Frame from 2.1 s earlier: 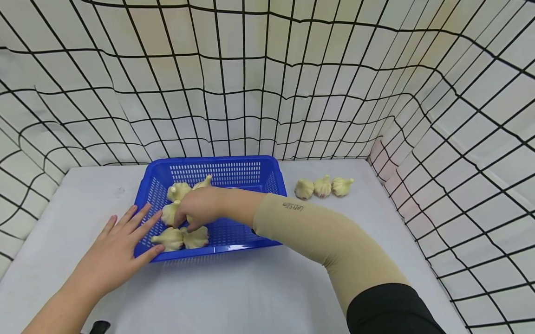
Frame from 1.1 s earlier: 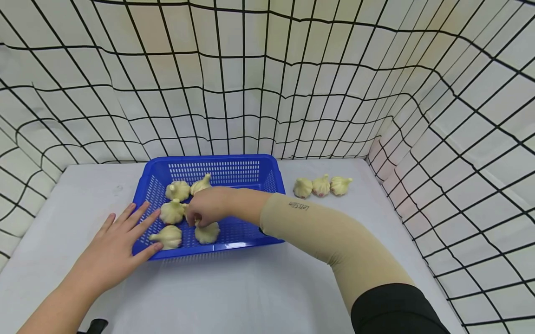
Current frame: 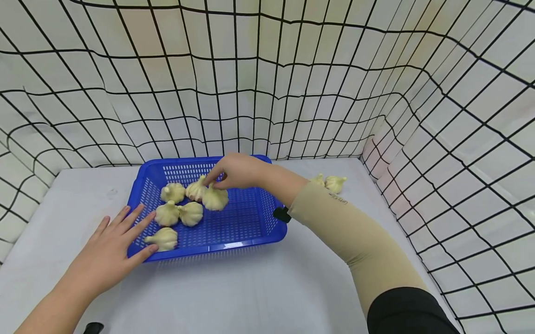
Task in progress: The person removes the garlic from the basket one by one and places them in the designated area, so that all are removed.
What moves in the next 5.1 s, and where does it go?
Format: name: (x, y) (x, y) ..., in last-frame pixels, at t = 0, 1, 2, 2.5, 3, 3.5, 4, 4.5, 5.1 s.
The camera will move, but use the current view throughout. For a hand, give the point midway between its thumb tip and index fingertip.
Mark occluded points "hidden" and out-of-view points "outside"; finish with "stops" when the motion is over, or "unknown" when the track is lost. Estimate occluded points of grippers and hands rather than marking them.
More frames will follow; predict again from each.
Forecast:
garlic bulb: (215, 198) (267, 179) (307, 199) stops
right hand: (200, 188) (260, 168) (300, 191) (298, 197) (296, 197) (296, 193) (291, 183) (278, 174) (243, 168)

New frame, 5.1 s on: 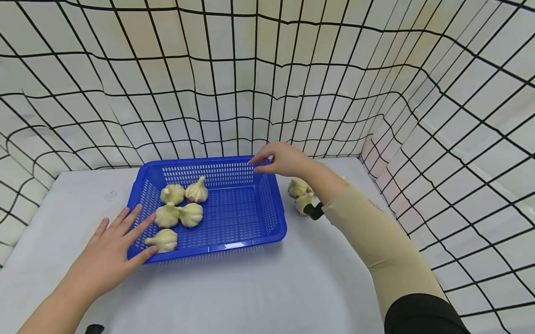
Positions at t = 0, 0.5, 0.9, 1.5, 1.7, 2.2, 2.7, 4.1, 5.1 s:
garlic bulb: (191, 215) (191, 215) (191, 215) (191, 215) (191, 215) (191, 217) (196, 214) (220, 186) (277, 179)
right hand: (242, 169) (210, 178) (189, 191) (175, 209) (172, 212) (174, 213) (183, 207) (209, 176) (272, 170)

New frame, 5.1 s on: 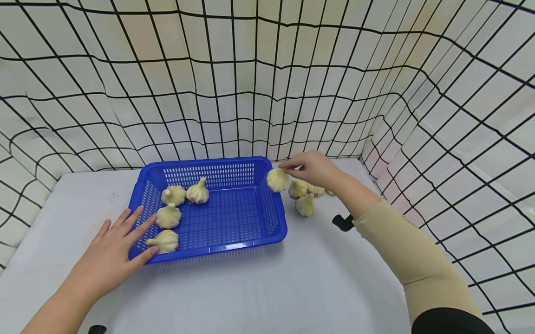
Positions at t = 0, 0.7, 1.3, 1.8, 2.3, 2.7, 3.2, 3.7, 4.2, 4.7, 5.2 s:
garlic bulb: (278, 180) (320, 186) (327, 197) (322, 203) stops
right hand: (273, 171) (317, 178) (322, 189) (317, 195) (316, 194) (316, 192) (315, 183) (304, 175) (285, 167) (261, 160) (230, 159)

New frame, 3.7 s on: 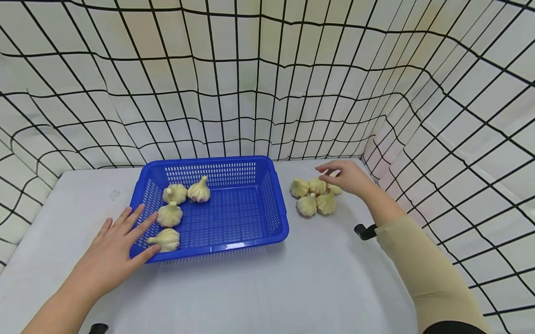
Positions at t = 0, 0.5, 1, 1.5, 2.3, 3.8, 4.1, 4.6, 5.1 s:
right hand: (306, 175) (287, 166) (263, 160) (232, 159) (197, 173) (194, 186) (193, 184) (191, 179) (193, 173)

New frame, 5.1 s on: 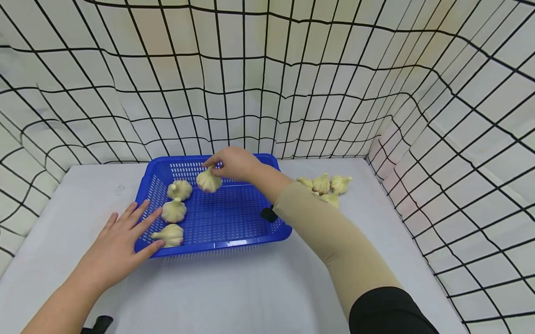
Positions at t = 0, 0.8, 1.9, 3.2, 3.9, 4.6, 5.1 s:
garlic bulb: (209, 180) (233, 167) (288, 176) (354, 189) (349, 202) stops
right hand: (199, 170) (224, 157) (285, 166) (349, 180) (344, 191) (337, 190) (336, 188)

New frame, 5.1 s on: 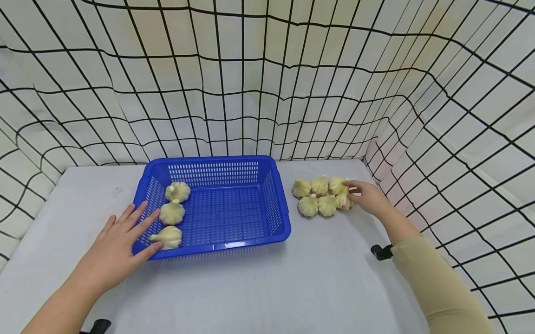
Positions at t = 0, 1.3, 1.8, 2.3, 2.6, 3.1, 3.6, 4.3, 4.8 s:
right hand: (334, 189) (342, 191) (339, 194) (339, 193) (343, 190) (341, 180) (315, 175) (275, 169) (245, 172)

